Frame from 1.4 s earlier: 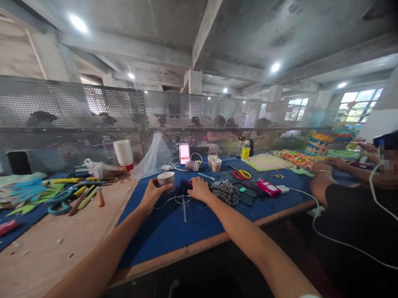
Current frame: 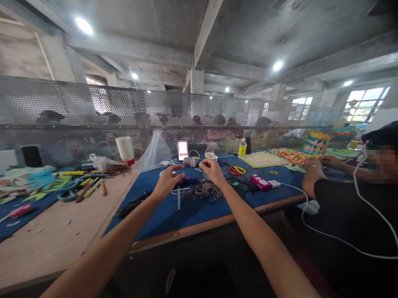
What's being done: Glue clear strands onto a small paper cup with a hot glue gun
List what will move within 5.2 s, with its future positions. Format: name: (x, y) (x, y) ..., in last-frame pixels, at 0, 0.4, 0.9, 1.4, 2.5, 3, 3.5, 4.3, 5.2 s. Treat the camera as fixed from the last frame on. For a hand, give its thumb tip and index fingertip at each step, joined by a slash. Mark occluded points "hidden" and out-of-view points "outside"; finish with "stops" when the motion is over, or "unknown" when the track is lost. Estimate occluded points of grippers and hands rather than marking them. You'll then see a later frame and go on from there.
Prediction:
grey twine strand: (198, 169) (202, 170) (204, 169) (197, 166) (196, 164) (191, 177) (191, 172) (191, 170) (192, 174)
left hand: (186, 175)/(183, 167) (206, 173)/(201, 173) (196, 158)/(194, 157) (181, 154)/(180, 150) (171, 147)/(170, 140) (187, 162)/(186, 164) (180, 161)/(181, 157) (170, 166)/(171, 163) (171, 172)/(173, 175)
right hand: (200, 164)/(200, 166) (203, 164)/(202, 167) (209, 167)/(208, 170) (210, 161)/(209, 164) (219, 152)/(213, 157) (197, 156)/(197, 162) (202, 155)/(200, 160) (210, 155)/(208, 162) (213, 161)/(211, 165)

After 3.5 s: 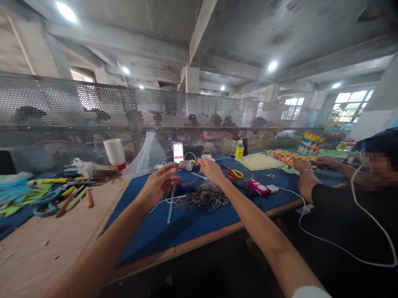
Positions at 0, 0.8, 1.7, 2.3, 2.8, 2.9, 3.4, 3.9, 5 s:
grey twine strand: (188, 180) (188, 178) (189, 182) (183, 176) (194, 175) (194, 175) (181, 183) (188, 174) (200, 176)
left hand: (176, 171)/(177, 165) (165, 175)/(166, 172) (167, 183)/(168, 185) (178, 174)/(180, 179) (180, 178)/(182, 186) (183, 184)/(184, 187) (184, 184)/(183, 186) (184, 184)/(180, 190) (189, 197)/(187, 200)
right hand: (199, 160)/(197, 166) (208, 160)/(205, 167) (210, 166)/(208, 169) (184, 172)/(183, 177) (202, 158)/(200, 162) (205, 156)/(203, 161) (179, 179)/(182, 183) (200, 157)/(199, 163) (223, 147)/(220, 147)

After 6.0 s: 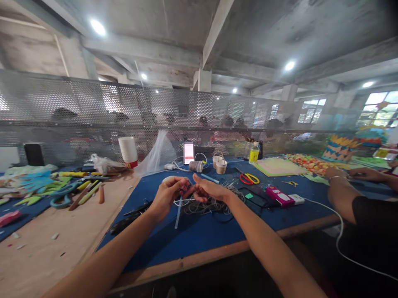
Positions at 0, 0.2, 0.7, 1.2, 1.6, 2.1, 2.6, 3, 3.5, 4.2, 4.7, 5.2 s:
small twine-wrapped paper cup: (170, 184) (170, 184) (170, 184) (170, 184) (170, 184) (170, 184) (170, 184) (173, 186) (181, 182) (181, 188) (181, 190) (180, 191)
grey twine strand: (189, 192) (188, 184) (189, 184) (188, 185) (193, 189) (203, 177) (206, 180) (204, 182) (189, 176) (186, 181) stops
left hand: (188, 180)/(187, 182) (183, 176)/(181, 177) (176, 172)/(178, 172) (191, 183)/(190, 188) (198, 193)/(195, 196) (193, 189)/(191, 177) (173, 194)/(160, 177) (178, 192)/(169, 183) (187, 187)/(178, 178) (189, 189)/(183, 184) (185, 184)/(185, 182) (183, 183)/(184, 184)
right hand: (194, 174)/(186, 200) (194, 177)/(189, 203) (196, 182)/(202, 199) (190, 182)/(186, 180) (191, 178)/(189, 182) (203, 164)/(205, 167) (203, 166)/(204, 167) (198, 170)/(198, 171) (190, 175)/(190, 176) (186, 180)/(186, 180) (186, 182)/(183, 180) (185, 184)/(181, 183)

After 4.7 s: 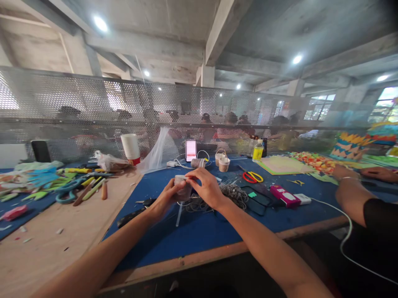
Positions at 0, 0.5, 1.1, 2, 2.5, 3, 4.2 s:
left hand: (186, 182)/(187, 180) (184, 180)/(186, 182) (179, 177)/(186, 180) stops

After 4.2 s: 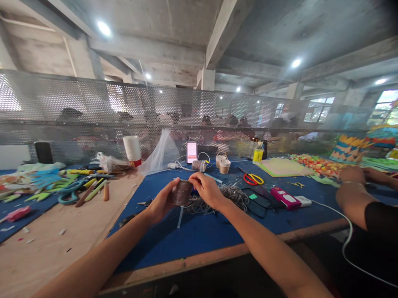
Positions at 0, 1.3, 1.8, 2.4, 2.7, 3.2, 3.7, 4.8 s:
small twine-wrapped paper cup: (182, 193) (179, 189) (179, 190) (179, 189) (180, 189) (180, 189) (174, 185) (174, 185)
grey twine strand: (190, 182) (189, 180) (189, 180) (190, 178) (190, 179) (190, 179) (187, 182) (183, 189)
left hand: (180, 179)/(188, 186) (175, 178)/(182, 182) (175, 177)/(183, 183) (171, 175)/(186, 181) (176, 180)/(186, 183) (178, 182)/(185, 184) (174, 177)/(181, 180) (179, 182)/(182, 180)
right hand: (190, 179)/(189, 182) (190, 179)/(189, 180) (191, 179)/(188, 179) (192, 178)/(189, 179) (192, 178)/(189, 179) (192, 179)/(189, 179) (191, 183)/(188, 182) (186, 192)/(179, 188)

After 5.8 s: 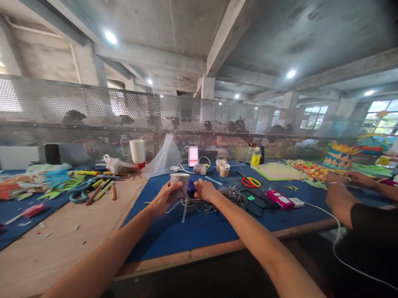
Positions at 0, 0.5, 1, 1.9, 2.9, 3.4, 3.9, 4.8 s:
small twine-wrapped paper cup: (180, 185) (179, 185) (176, 181) (171, 178) stops
blue hot glue gun: (192, 189) (211, 166) (197, 173) (191, 182) stops
left hand: (184, 183)/(185, 180) (183, 182)/(184, 179) (186, 183)/(178, 178) (181, 182)/(172, 176) stops
right hand: (196, 193)/(196, 187) (213, 169)/(216, 167) (192, 179)/(193, 180) (188, 187)/(194, 190) stops

